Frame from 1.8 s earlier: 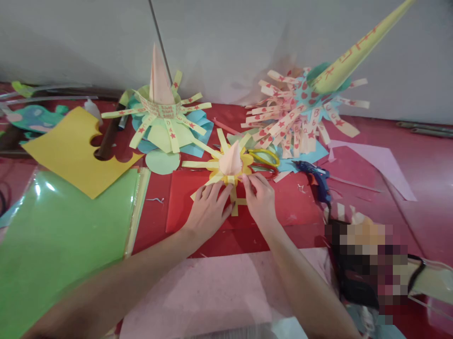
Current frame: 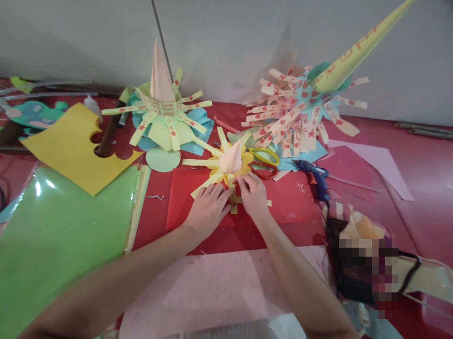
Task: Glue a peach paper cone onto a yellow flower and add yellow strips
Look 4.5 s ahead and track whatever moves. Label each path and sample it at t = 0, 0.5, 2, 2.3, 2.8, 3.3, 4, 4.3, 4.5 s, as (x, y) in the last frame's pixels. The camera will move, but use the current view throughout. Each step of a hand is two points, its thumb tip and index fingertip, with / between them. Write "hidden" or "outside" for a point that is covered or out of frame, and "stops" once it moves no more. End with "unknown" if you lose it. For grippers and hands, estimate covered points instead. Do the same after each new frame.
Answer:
peach cone on yellow paper flower: (231, 162) (231, 161) (233, 162) (233, 162) (240, 150) (232, 160) stops
left hand: (230, 202)/(231, 192) (229, 202)/(231, 192) (218, 189)/(225, 189) (232, 139)/(232, 124) (243, 113)/(248, 116) (239, 137)/(246, 137) (230, 150)/(231, 138) (228, 185)/(228, 184) (230, 194)/(229, 195)
right hand: (239, 176)/(234, 186) (239, 177)/(231, 185) (300, 176)/(288, 181) (281, 181)/(275, 183) (277, 183)/(272, 182) (279, 181)/(272, 185) (264, 191)/(262, 188) (258, 197)/(259, 196) (257, 198)/(256, 197)

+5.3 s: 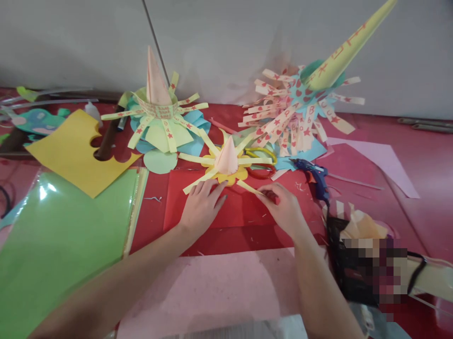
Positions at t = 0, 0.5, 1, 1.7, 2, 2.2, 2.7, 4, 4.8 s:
yellow paper strip: (249, 188) (260, 180) (232, 189) (223, 189) (224, 189) (223, 189) (221, 193) (226, 196) (226, 197)
left hand: (224, 194)/(226, 183) (226, 196)/(228, 189) (225, 195)/(229, 193) (220, 187)/(220, 189) (220, 188)/(220, 190) (219, 186)/(220, 188) (221, 189)/(223, 186) (219, 191)/(223, 176) (222, 196)/(225, 186)
right hand: (258, 192)/(258, 194) (263, 185)/(264, 184) (239, 199)/(239, 194) (239, 198)/(237, 199) (236, 202)/(237, 202) (238, 201)/(237, 204) (236, 202)/(231, 194) (232, 204)/(238, 208) (307, 178)/(320, 179)

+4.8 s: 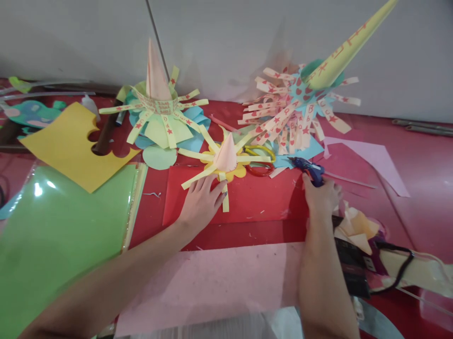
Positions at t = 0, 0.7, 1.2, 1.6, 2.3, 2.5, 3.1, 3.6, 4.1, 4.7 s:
yellow paper strip: (225, 193) (224, 195) (223, 197) (224, 197) (224, 197) (224, 197) (223, 197) (221, 193) (219, 189) (244, 203)
blue hot glue gun: (311, 169) (293, 166) (262, 170) (258, 170) (259, 169) (260, 169) (336, 165) (311, 175) stops
left hand: (221, 192)/(224, 182) (224, 193)/(223, 184) (220, 190)/(220, 183) (219, 188)/(220, 184) (219, 188)/(220, 183) (219, 188)/(221, 183) (218, 188)/(220, 184) (233, 203)/(224, 199) (235, 210)/(226, 211) (242, 225)/(238, 223)
right hand: (304, 175)/(317, 177) (287, 176)/(300, 172) (260, 182)/(271, 175) (259, 182)/(266, 175) (261, 182)/(267, 174) (260, 182)/(268, 173) (321, 174)/(335, 175) (276, 174)/(274, 175) (252, 181)/(248, 184) (240, 191)/(243, 186)

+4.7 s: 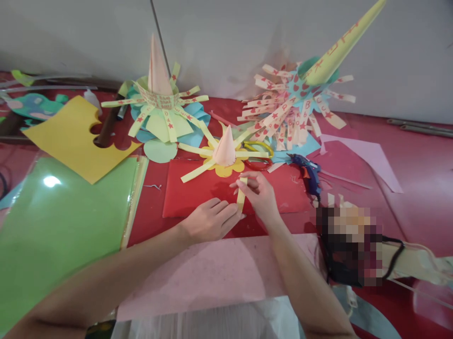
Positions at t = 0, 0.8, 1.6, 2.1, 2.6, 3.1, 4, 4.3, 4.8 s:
yellow paper strip: (241, 194) (224, 181) (223, 179) (223, 182) (222, 185) (223, 182) stops
left hand: (240, 215)/(236, 213) (219, 196)/(221, 203) (219, 191)/(224, 186) (218, 190)/(221, 187) (217, 189)/(223, 182) stops
right hand: (238, 182)/(241, 178) (226, 166)/(227, 167) (225, 165)/(224, 168) (226, 166)/(225, 166) (227, 167)/(224, 170) (237, 163)/(231, 173) (234, 164)/(229, 172) stops

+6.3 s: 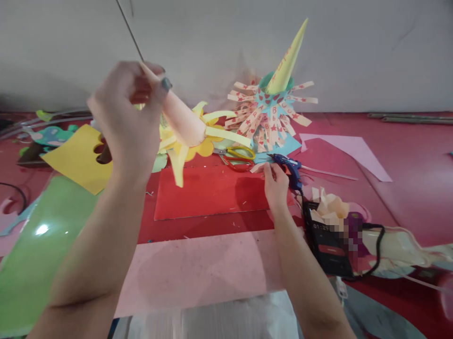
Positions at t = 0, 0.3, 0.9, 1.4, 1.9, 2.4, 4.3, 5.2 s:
peach cone on yellow paper flower: (185, 126) (200, 139) (212, 159) (210, 159) (210, 159) (210, 159) (208, 153) (203, 152)
yellow paper strip: (178, 168) (224, 170) (238, 174) (236, 173) (236, 173) (236, 173) hidden hidden
green paper ornament with peach cone: (148, 121) (148, 121) (148, 121) (149, 121) (134, 103) (118, 102) (140, 130) (140, 130)
peach fringed ornament with yellow cone: (270, 102) (270, 102) (270, 102) (270, 102) (270, 102) (270, 102) (314, 112) (322, 111)
left hand: (166, 80)/(162, 72) (193, 113)/(202, 108) (213, 148)/(214, 137) (171, 148)/(172, 132) (121, 107)/(122, 105) (97, 102)/(98, 97) (214, 156)/(205, 135) (208, 151)/(202, 134)
right hand: (267, 163)/(259, 172) (265, 163)/(256, 171) (259, 166)/(253, 172) (255, 166)/(250, 172) (254, 166)/(250, 172) (254, 166)/(249, 172) (312, 117)/(335, 97) (266, 147)/(262, 144)

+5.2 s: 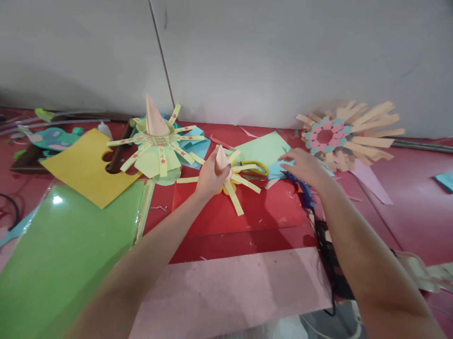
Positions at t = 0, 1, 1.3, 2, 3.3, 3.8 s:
peach cone on yellow paper flower: (222, 167) (227, 170) (227, 178) stops
peach paper strip: (273, 182) (260, 192) (252, 196) (242, 197) (251, 217) (250, 230)
left hand: (228, 165)/(222, 148) (233, 174)/(229, 151) (229, 161)/(226, 142) (235, 200)/(230, 204) (237, 215)/(237, 221) (243, 230)/(240, 229)
right hand: (281, 164)/(277, 160) (272, 188)/(269, 188) (261, 191)/(258, 190) (257, 191)/(254, 193) (255, 179)/(253, 173) (238, 160)/(240, 163)

